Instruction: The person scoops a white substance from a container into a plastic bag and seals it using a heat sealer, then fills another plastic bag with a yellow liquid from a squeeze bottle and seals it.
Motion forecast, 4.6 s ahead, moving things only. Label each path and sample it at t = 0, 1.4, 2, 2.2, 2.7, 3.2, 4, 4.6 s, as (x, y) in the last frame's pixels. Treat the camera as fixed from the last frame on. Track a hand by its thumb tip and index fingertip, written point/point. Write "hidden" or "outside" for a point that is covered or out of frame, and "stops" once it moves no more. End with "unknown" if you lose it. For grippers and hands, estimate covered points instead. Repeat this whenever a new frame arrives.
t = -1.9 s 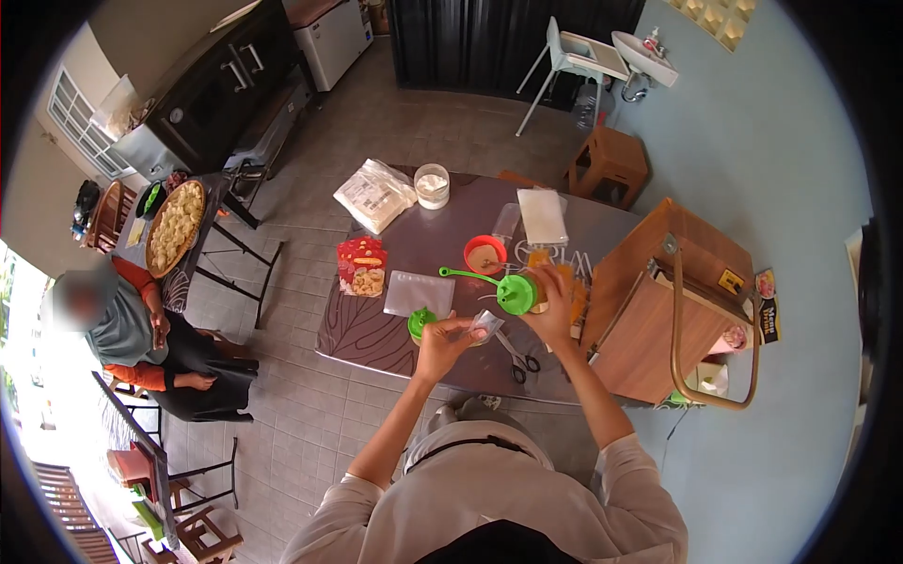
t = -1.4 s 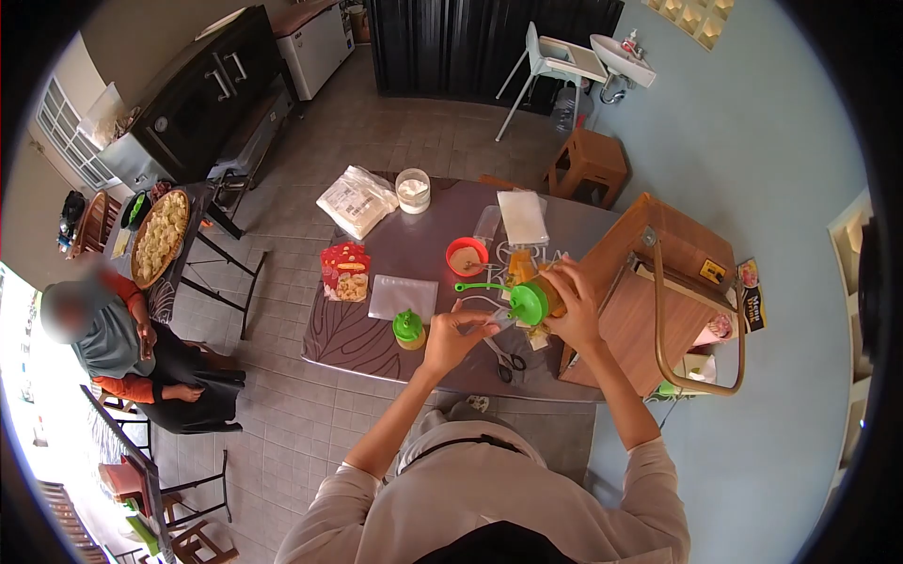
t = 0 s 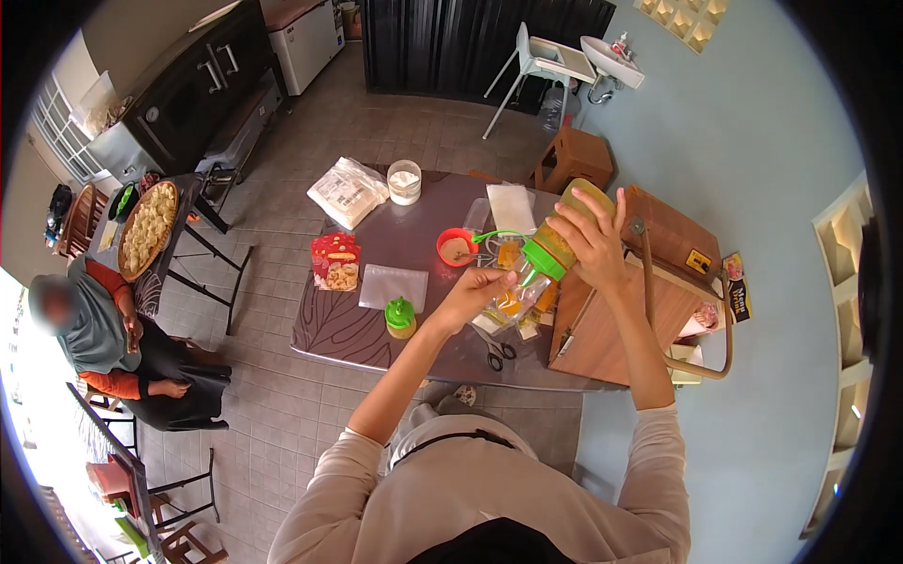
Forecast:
squeeze bottle with green lid and dangling cap: (567, 230) (547, 250) (470, 297) stops
small clear plastic sachet: (514, 296) (508, 288) (482, 260) (485, 253) (506, 250) (519, 246) (524, 252) (524, 252)
left hand: (513, 275)/(523, 288) (508, 275)/(518, 279) (472, 249)/(486, 248) (475, 238)/(489, 238) (496, 237)/(508, 236) (501, 250)/(508, 241) (508, 261)/(509, 252) (514, 270)/(514, 255)
right hand: (567, 232)/(552, 222) (533, 257)/(549, 227) (453, 310)/(471, 287) (476, 292)/(497, 271) (516, 266)/(524, 258) (539, 238)/(544, 237) (545, 244)/(549, 241) (546, 243)/(551, 242)

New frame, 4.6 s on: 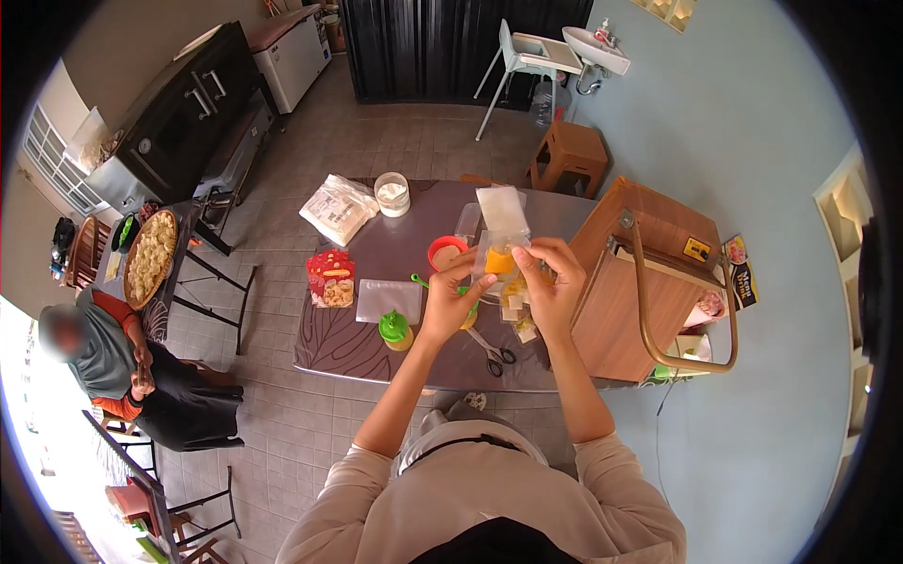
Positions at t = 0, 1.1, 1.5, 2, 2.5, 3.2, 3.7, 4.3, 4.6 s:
squeeze bottle with green lid and dangling cap: (468, 314) (468, 314) (468, 314) (466, 302) (519, 219) (553, 215) (564, 211) (566, 216) (561, 218)
small clear plastic sachet: (499, 261) (484, 260) (468, 256) (449, 258) (478, 275) (489, 281) (503, 288) stops
left hand: (493, 279)/(493, 264) (472, 257)/(473, 248) (452, 252)/(454, 242) (434, 254)/(436, 243) (462, 267)/(467, 258) (479, 273)/(481, 266) (491, 276)/(497, 268) stops
right hand: (518, 251)/(525, 249) (495, 258)/(503, 254) (496, 280)/(505, 249) (456, 315)/(466, 297) (516, 233)/(526, 185) (556, 221)/(543, 192) (567, 212)/(546, 197) (567, 218)/(551, 199) (558, 220)/(549, 197)

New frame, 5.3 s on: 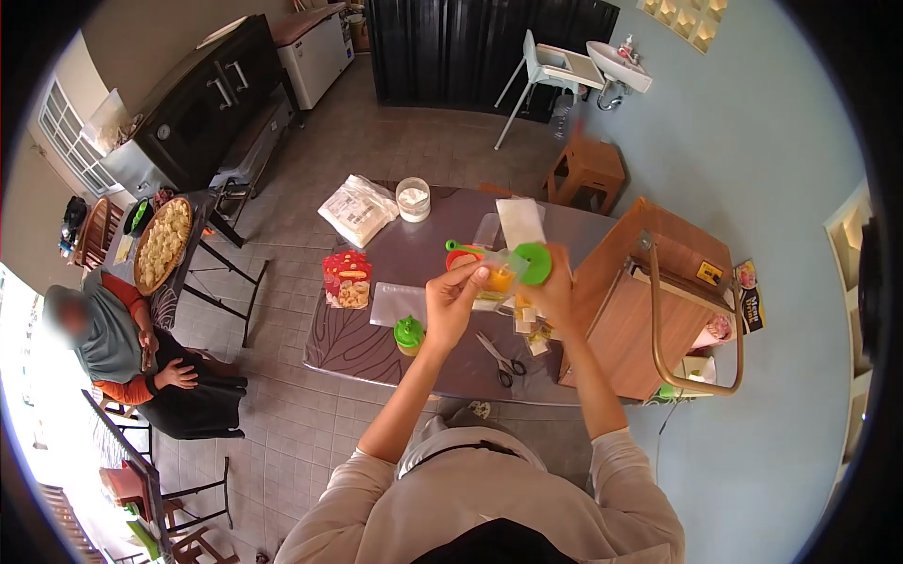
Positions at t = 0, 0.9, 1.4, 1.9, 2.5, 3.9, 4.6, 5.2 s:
squeeze bottle with green lid and dangling cap: (535, 265) (487, 298) (469, 311) stops
small clear plastic sachet: (497, 279) (502, 308) (589, 350) (610, 351) (645, 319) (647, 304) stops
heat sealer's gold lever handle: (656, 331) (656, 331) (656, 331) (656, 331) (759, 255) (708, 380) (701, 384) (695, 385)
left hand: (486, 272)/(492, 264) (488, 302)/(493, 290) (574, 347)/(577, 334) (599, 357)/(597, 347) (639, 317)/(635, 309) (643, 298)/(638, 294) stops
right hand: (518, 279)/(535, 250) (524, 324)/(536, 295) (610, 351)/(614, 345) (704, 380)/(715, 369) (775, 275)/(784, 268) (707, 375)/(720, 379) (699, 379)/(712, 383) (693, 380)/(705, 386)

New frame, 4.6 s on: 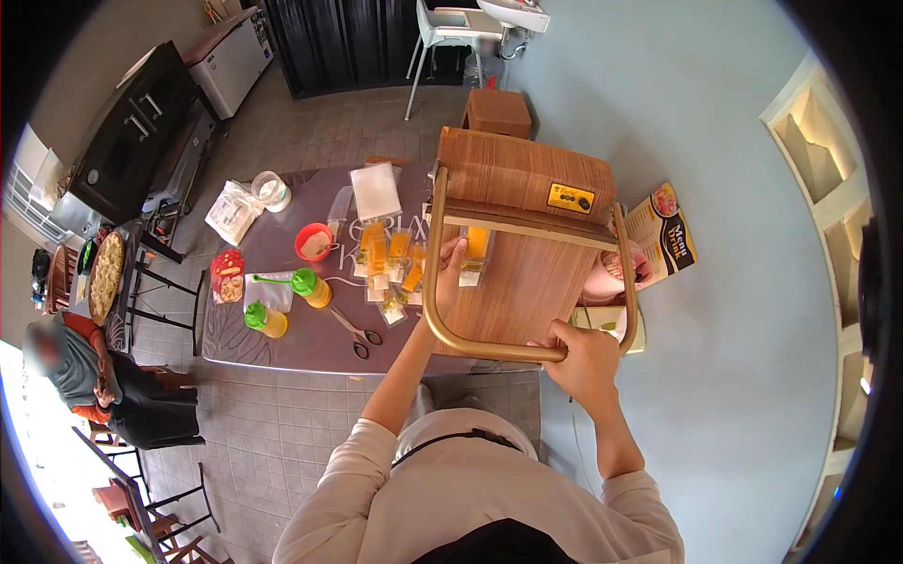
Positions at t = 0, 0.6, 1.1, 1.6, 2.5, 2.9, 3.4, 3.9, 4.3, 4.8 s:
heat sealer's gold lever handle: (516, 352) (515, 356) (513, 360) (513, 356) (514, 355) (515, 352) (538, 284) (552, 147) (548, 171) (540, 249)
right hand: (534, 343)/(558, 348) (533, 344)/(555, 352) (544, 341)/(551, 352) (548, 342)/(555, 351) (547, 344)/(552, 352) (546, 344)/(552, 352) (611, 286)/(614, 303) (638, 159)/(650, 174) (637, 176)/(651, 197) (611, 246)/(621, 260)

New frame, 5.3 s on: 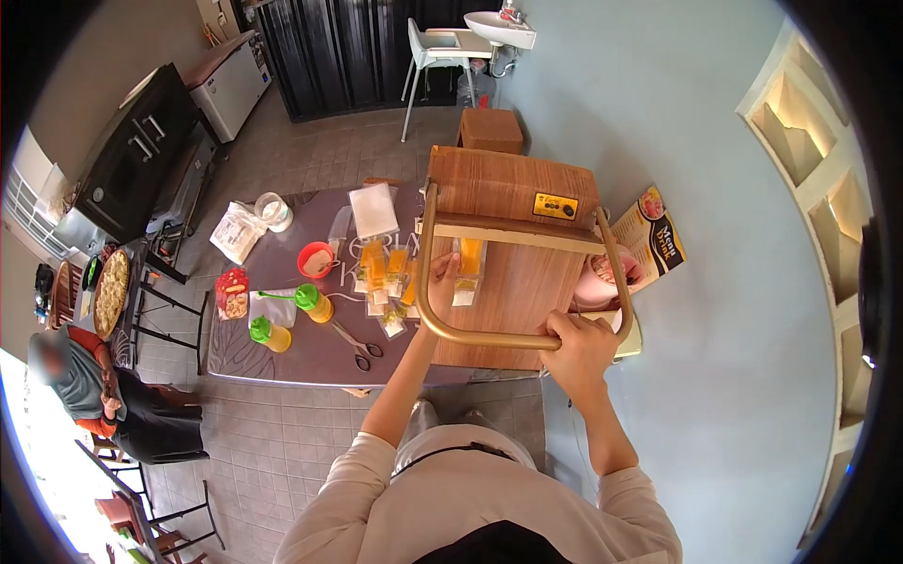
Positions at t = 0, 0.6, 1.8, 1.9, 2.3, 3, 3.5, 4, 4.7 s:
heat sealer's gold lever handle: (514, 341) (510, 349) (506, 359) (506, 359) (507, 358) (507, 357) (507, 355) (522, 323) (528, 171)
left hand: (456, 254)/(459, 255) (455, 255)/(458, 257) (453, 257)/(458, 259) (455, 258)/(459, 260) (454, 258)/(458, 259) (454, 257)/(457, 258) (455, 258)/(458, 259) (456, 258)/(456, 257) (478, 263)/(474, 254)
right hand: (547, 329)/(553, 334) (540, 335)/(548, 342) (539, 337)/(545, 351) stops

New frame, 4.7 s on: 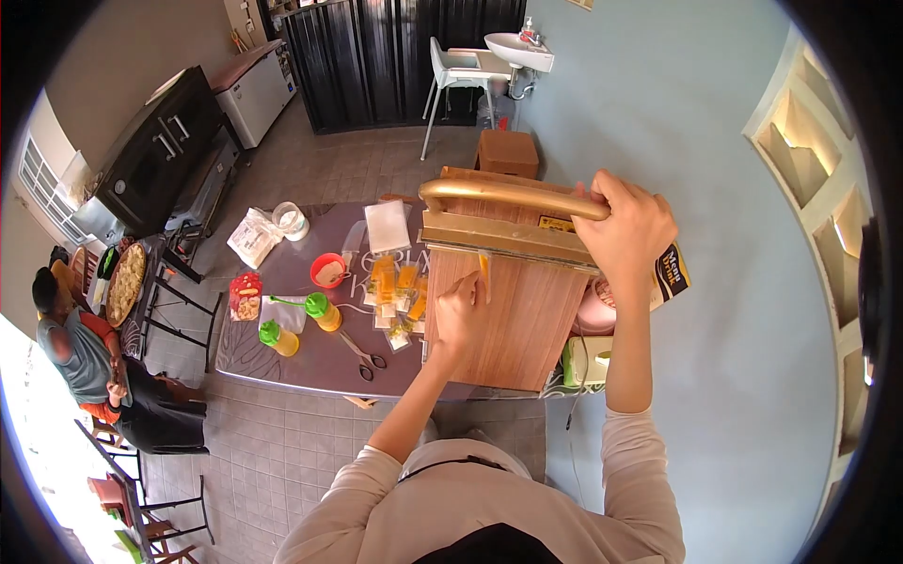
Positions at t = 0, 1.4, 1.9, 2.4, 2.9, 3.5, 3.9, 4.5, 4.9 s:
small clear plastic sachet: (484, 276) (335, 339) (329, 350) (336, 334) (406, 299) stops
heat sealer's gold lever handle: (526, 195) (427, 325) stops
squeeze bottle with closed green lid: (278, 337) (278, 337) (278, 337) (278, 337) (278, 337) (278, 337) (278, 337) (279, 338) (250, 325)
large clear empty plastic bag: (282, 313) (282, 313) (282, 313) (282, 313) (282, 313) (282, 313) (282, 314) (247, 309) (184, 313)
left hand: (479, 282)/(476, 273) (326, 349)/(331, 340) (314, 375)/(320, 370) (318, 360)/(328, 361) (317, 360)/(326, 363) (260, 356)/(266, 358) (270, 326)/(260, 326) (230, 321)/(234, 321) (173, 333)/(181, 332)
right hand: (587, 183)/(612, 208) (338, 349)/(343, 338) (331, 338)/(334, 346) (341, 324)/(350, 329) (394, 304)/(406, 288) (359, 329)/(357, 313) (352, 374)/(351, 354) (282, 355)/(295, 334) (253, 344)/(266, 329)

